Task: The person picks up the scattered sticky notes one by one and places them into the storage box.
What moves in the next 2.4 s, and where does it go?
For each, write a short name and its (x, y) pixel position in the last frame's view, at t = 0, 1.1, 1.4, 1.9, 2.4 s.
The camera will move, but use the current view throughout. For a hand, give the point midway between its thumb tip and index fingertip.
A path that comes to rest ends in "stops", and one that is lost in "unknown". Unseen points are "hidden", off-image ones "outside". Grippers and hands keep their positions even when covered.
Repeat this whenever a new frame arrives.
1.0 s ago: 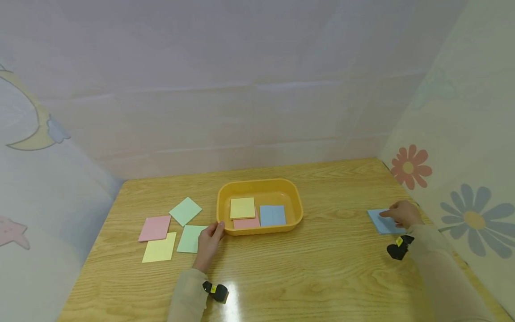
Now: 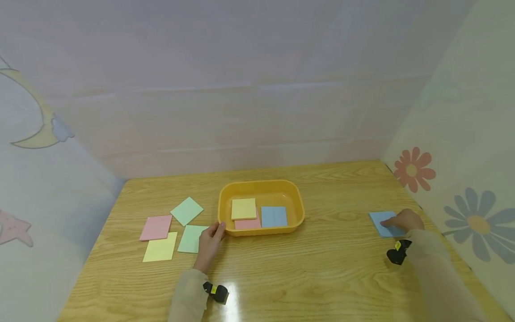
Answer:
right hand: (396, 226) (396, 226) (398, 220) (401, 218) (401, 216)

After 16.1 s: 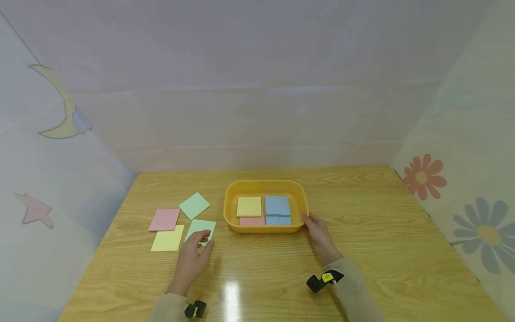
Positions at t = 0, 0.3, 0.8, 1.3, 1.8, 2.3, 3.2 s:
left hand: (217, 238) (212, 236) (206, 228) (199, 217) (195, 209) (195, 203) unknown

